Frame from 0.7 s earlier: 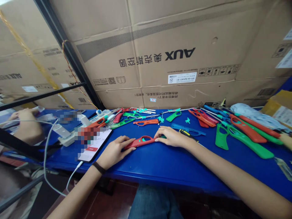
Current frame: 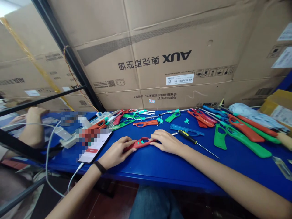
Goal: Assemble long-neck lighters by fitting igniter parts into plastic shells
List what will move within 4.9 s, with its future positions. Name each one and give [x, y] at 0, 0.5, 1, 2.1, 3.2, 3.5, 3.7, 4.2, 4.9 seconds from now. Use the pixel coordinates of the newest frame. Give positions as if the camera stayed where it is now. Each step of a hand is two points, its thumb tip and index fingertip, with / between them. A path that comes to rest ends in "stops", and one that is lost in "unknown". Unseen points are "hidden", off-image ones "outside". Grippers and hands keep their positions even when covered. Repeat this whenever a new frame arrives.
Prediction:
left hand: [135, 149]/[139, 140] [136, 150]/[140, 140] [131, 149]/[134, 140] [132, 148]/[134, 141] [135, 152]/[136, 145] [135, 152]/[135, 146] [139, 152]/[139, 145] [141, 151]/[139, 147] [142, 150]/[147, 138]
right hand: [151, 144]/[150, 143] [150, 144]/[146, 143] [151, 145]/[145, 143] [150, 144]/[146, 143] [149, 146]/[145, 141] [149, 146]/[145, 141] [149, 147]/[143, 142] [148, 147]/[146, 142] [153, 146]/[151, 140]

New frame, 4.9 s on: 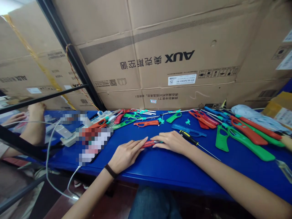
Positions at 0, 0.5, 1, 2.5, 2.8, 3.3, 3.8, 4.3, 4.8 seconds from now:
red long-neck lighter with teal trigger: [149, 144] [147, 146] [146, 146] [147, 147] [148, 147] [146, 146] [146, 147] [147, 153] [146, 153]
left hand: [143, 150]/[148, 138] [142, 151]/[145, 143] [143, 150]/[145, 142] [144, 151]/[146, 145] [145, 151]/[146, 146] [145, 150]/[148, 141] [147, 150]/[147, 145] [147, 153]/[143, 162] [143, 159]/[146, 150]
right hand: [154, 146]/[152, 140] [153, 144]/[150, 140] [151, 147]/[151, 144] [151, 148]/[153, 147] [150, 149]/[150, 145] [151, 149]/[150, 145] [151, 150]/[149, 146] [149, 157]/[149, 152] [149, 155]/[150, 152]

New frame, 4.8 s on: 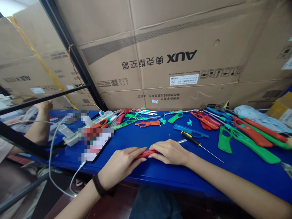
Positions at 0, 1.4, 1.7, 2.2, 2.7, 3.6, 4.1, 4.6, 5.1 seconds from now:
red long-neck lighter with teal trigger: [148, 153] [147, 150] [147, 151] [153, 153] [155, 153] [148, 154] [149, 152] [146, 152] [143, 150]
left hand: [145, 159]/[148, 151] [134, 156]/[137, 151] [138, 156]/[138, 153] [148, 160]/[150, 146] [149, 157]/[151, 152] [143, 160]/[136, 155] [142, 154]/[144, 146] [148, 156]/[149, 153] [143, 155]/[146, 147]
right hand: [151, 156]/[151, 152] [153, 150]/[152, 147] [153, 149]/[152, 148] [154, 145]/[163, 155] [155, 143]/[155, 152] [153, 159]/[154, 157] [152, 148]/[154, 164] [152, 155]/[154, 152] [154, 150]/[156, 150]

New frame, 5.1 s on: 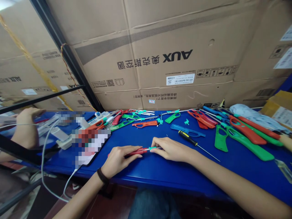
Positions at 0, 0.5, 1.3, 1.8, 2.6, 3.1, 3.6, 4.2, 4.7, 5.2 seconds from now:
left hand: [140, 157]/[143, 148] [139, 158]/[143, 152] [139, 159]/[141, 150] [139, 157]/[141, 149] [144, 157]/[146, 151] [144, 158]/[147, 153] [144, 159]/[147, 154] [142, 155]/[143, 153] [142, 157]/[144, 151] [139, 158]/[141, 151]
right hand: [151, 151]/[153, 151] [149, 151]/[153, 156] [151, 152]/[150, 151] [151, 151]/[151, 150] [148, 151]/[153, 154] [148, 154]/[152, 157] [146, 156]/[152, 160] [150, 155]/[150, 154] stops

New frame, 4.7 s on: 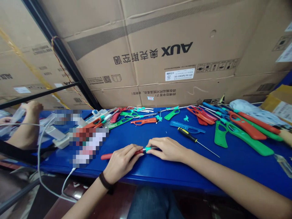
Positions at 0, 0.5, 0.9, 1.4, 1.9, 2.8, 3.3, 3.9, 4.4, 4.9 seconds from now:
red long-neck lighter with teal trigger: [138, 151] [136, 152] [137, 152] [138, 150] [139, 153] [139, 153] [142, 155] [136, 157] [135, 163] [134, 161]
left hand: [141, 155]/[143, 149] [137, 156]/[140, 149] [137, 156]/[139, 149] [137, 154]/[139, 149] [140, 157]/[142, 152] [142, 156]/[141, 156] [143, 157]/[140, 162] [143, 153]/[140, 163] [144, 158]/[138, 169] [141, 152]/[139, 162]

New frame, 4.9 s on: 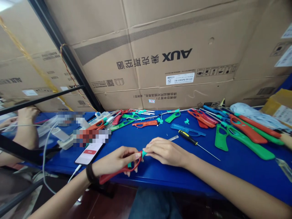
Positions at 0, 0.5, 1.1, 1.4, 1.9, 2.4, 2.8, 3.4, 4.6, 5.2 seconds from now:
red long-neck lighter with teal trigger: [135, 162] [140, 149] [142, 151] [140, 150] [140, 155] [143, 149] [148, 150] [151, 153] stops
black and yellow screwdriver: [195, 143] [195, 143] [195, 143] [195, 143] [195, 143] [195, 143] [194, 143] [194, 142] [187, 131] [178, 114]
left hand: [143, 154]/[140, 163] [122, 152]/[123, 155] [125, 149]/[127, 149] [122, 148]/[123, 151] [123, 153]/[123, 158] [122, 142]/[128, 144] [122, 144]/[127, 144] [137, 128]/[136, 129] [121, 152]/[124, 153] [128, 161]/[131, 149]
right hand: [148, 156]/[146, 153] [151, 147]/[150, 145] [149, 151]/[149, 152] [151, 149]/[155, 156] [150, 153]/[154, 158] [153, 147]/[154, 147] [161, 139]/[165, 140] [186, 140]/[185, 133] [182, 129]/[180, 125] [175, 117]/[175, 111]

